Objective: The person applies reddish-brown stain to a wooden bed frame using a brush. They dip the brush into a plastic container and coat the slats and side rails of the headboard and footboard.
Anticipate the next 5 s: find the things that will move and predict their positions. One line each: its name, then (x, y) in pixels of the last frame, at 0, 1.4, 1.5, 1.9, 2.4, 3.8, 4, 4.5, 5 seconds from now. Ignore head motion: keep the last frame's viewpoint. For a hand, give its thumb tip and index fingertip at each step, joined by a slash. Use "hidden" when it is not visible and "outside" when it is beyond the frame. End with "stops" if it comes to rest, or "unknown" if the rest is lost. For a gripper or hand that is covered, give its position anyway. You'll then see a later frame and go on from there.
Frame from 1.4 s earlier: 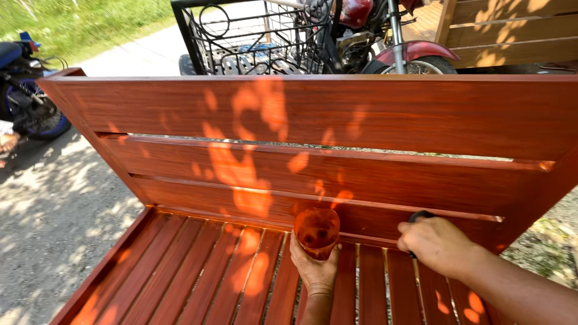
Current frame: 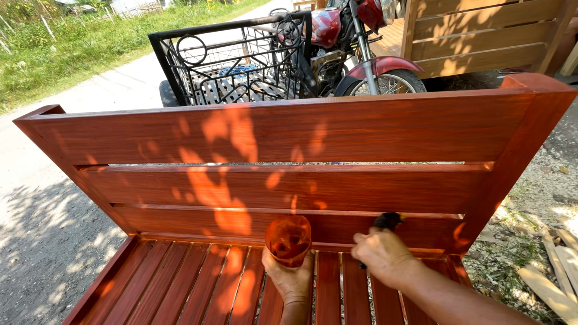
orange-stained plastic container: (288, 240) (253, 240) (255, 241) (271, 238) (266, 239) (232, 241) (235, 239) (255, 233) (250, 229)
black-handled paintbrush: (381, 232) (310, 250) (325, 248) (408, 254) (352, 234) (256, 211) (289, 203) (356, 210) (341, 199)
left hand: (313, 250)/(270, 238) (279, 246)/(238, 243) (279, 246)/(238, 243) (296, 245)/(255, 240) (291, 245)/(252, 242) (256, 240)/(215, 244) (260, 239)/(219, 242) (280, 234)/(239, 234) (275, 230)/(235, 230)
right hand: (376, 252)/(370, 253) (324, 271)/(320, 275) (338, 270)/(332, 273) (417, 272)/(419, 277) (349, 249)/(349, 255) (267, 233)/(266, 237) (302, 227)/(298, 232) (371, 232)/(357, 225) (345, 222)/(335, 216)

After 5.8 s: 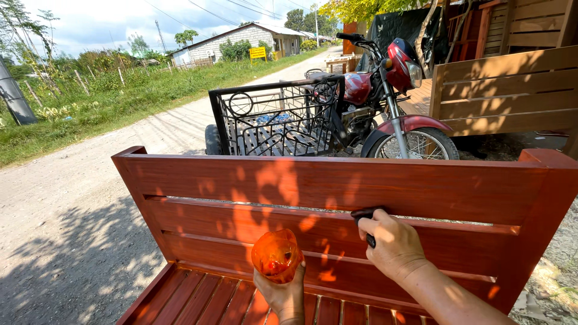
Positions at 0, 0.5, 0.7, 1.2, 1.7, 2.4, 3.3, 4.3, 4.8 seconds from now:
orange-stained plastic container: (276, 255) (294, 248) (302, 240) (366, 228) (342, 230) (365, 226) (438, 233) (403, 241) (404, 244)
black-handled paintbrush: (368, 222) (333, 201) (386, 205) (551, 223) (461, 200) outside (548, 163) (519, 246) (488, 318)
left hand: (304, 259)/(258, 256) (322, 254)/(277, 248) (330, 249)/(282, 237) (397, 247)/(338, 224) (373, 245)/(316, 226) (398, 245)/(340, 222) (472, 263)/(406, 222) (436, 265)/(378, 233) (438, 269)/(379, 235)
right hand: (372, 241)/(365, 234) (337, 214)/(339, 208) (393, 219)/(397, 213) (562, 238)/(566, 235) (446, 214)/(455, 216) outside (564, 180)/(553, 178) (534, 273)/(526, 267) outside

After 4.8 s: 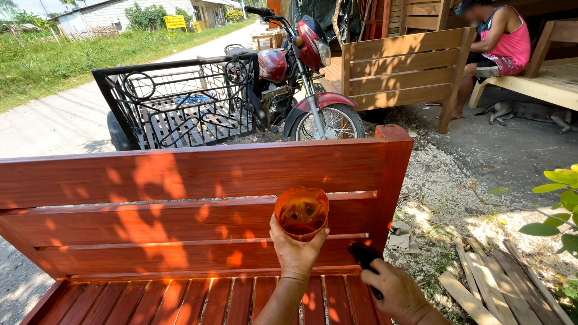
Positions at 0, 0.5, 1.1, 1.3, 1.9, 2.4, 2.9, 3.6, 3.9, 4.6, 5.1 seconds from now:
orange-stained plastic container: (302, 213) (295, 215) (299, 213) (299, 211) (290, 209) (291, 210) (311, 227) (331, 254) (334, 255) (343, 245) (343, 247)
black-handled paintbrush: (368, 263) (359, 247) (363, 246) (366, 250) (358, 247) (350, 257) (377, 245) (365, 249) (351, 257) (357, 250) (374, 241)
left hand: (328, 230)/(280, 208) (323, 231)/(276, 208) (327, 230)/(281, 207) (328, 228)/(282, 204) (320, 225)/(270, 202) (320, 225)/(275, 204) (338, 247)/(286, 215) (351, 275)/(306, 235) (358, 278)/(313, 235) (369, 274)/(335, 234) (365, 275)/(332, 231)
right hand: (374, 290)/(364, 279) (358, 274)/(349, 256) (360, 267)/(357, 257) (364, 276)/(353, 258) (355, 265)/(352, 253) (360, 281)/(351, 271) (380, 253)/(381, 251) (372, 261)/(375, 253) (360, 271)/(358, 261) (369, 276)/(360, 266) (384, 255)/(384, 250)

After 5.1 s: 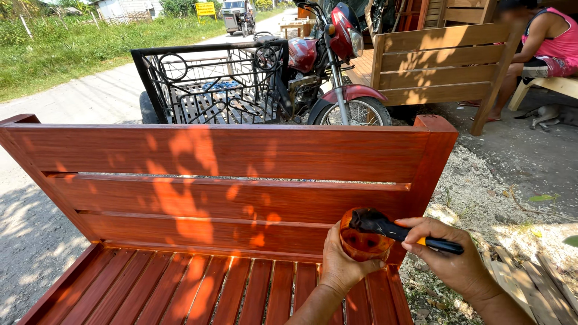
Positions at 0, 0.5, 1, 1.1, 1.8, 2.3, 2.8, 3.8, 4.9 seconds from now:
orange-stained plastic container: (365, 236) (364, 242) (354, 233) (351, 232) (319, 218) (312, 214) (302, 215) (309, 213) (301, 204)
black-handled paintbrush: (397, 232) (403, 232) (412, 224) (415, 222) (362, 253) (342, 257) (376, 245) (379, 244) (353, 260)
left hand: (386, 264)/(355, 220) (383, 271)/(343, 220) (376, 261)/(334, 217) (371, 259)/(330, 217) (340, 238)/(296, 208) (337, 230)/(294, 205) (328, 233)/(285, 206) (335, 231)/(292, 201) (330, 221)/(288, 197)
right hand: (407, 246)/(407, 242) (427, 236)/(430, 232) (444, 229)/(437, 225) (447, 228)/(442, 225) (372, 278)/(361, 269) (348, 276)/(338, 272) (379, 266)/(370, 257) (374, 281)/(368, 250) (354, 287)/(348, 275)

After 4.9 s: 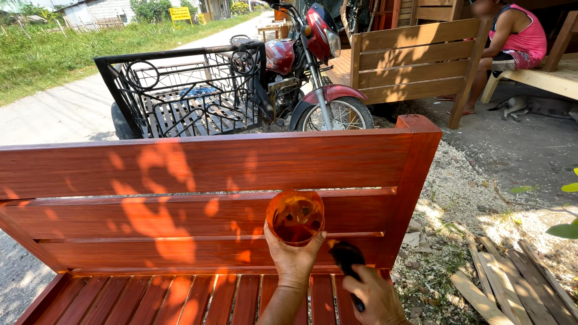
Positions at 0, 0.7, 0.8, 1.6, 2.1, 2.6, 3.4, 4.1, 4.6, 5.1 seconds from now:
orange-stained plastic container: (295, 217) (297, 219) (300, 219) (314, 217) (319, 220) (316, 219) (314, 216) (318, 217) (321, 219) (323, 219)
black-handled paintbrush: (350, 268) (369, 246) (371, 242) (381, 235) (372, 239) (376, 248) (372, 260) (398, 260) (422, 207) (442, 185)
left hand: (327, 232)/(281, 210) (328, 236)/(283, 213) (330, 237)/(286, 213) (347, 235)/(299, 207) (350, 240)/(303, 212) (346, 238)/(299, 208) (344, 234)/(296, 208) (349, 237)/(300, 208) (352, 239)/(301, 207) (354, 240)/(303, 207)
right hand: (353, 296)/(347, 285) (369, 270)/(363, 253) (364, 261)/(364, 249) (374, 244)/(375, 239) (366, 257)/(364, 241) (368, 266)/(367, 257) (380, 291)/(368, 278) (410, 278)/(395, 270) (429, 227)/(421, 217) (439, 206)/(442, 200)

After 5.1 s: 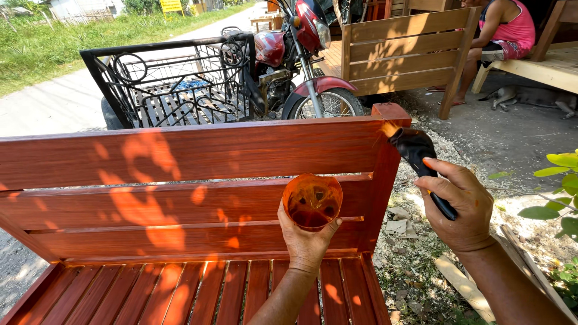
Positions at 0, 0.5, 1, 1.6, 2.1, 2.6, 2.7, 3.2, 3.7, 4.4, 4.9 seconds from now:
orange-stained plastic container: (312, 201) (313, 202) (311, 204) (308, 204) (287, 202) (270, 203) (272, 202) (245, 205) (248, 202) (250, 207) (244, 203)
black-handled paintbrush: (420, 164) (397, 190) (375, 246) (386, 257) (324, 248) (368, 256) (358, 250) (306, 254) (315, 261) (361, 248) (313, 243)
left hand: (341, 220)/(293, 191) (342, 219)/(295, 192) (338, 223)/(293, 196) (338, 221)/(291, 195) (317, 217)/(270, 195) (301, 218)/(255, 198) (303, 217)/(257, 196) (276, 218)/(233, 201) (280, 215)/(237, 196) (282, 217)/(238, 200) (277, 215)/(231, 198)
right hand: (418, 184)/(420, 179) (397, 216)/(390, 213) (381, 277)/(369, 265) (395, 282)/(382, 269) (329, 276)/(319, 272) (370, 275)/(367, 276) (361, 268)/(357, 271) (318, 281)/(317, 281) (317, 283)/(320, 284) (362, 266)/(364, 270) (323, 264)/(326, 267)

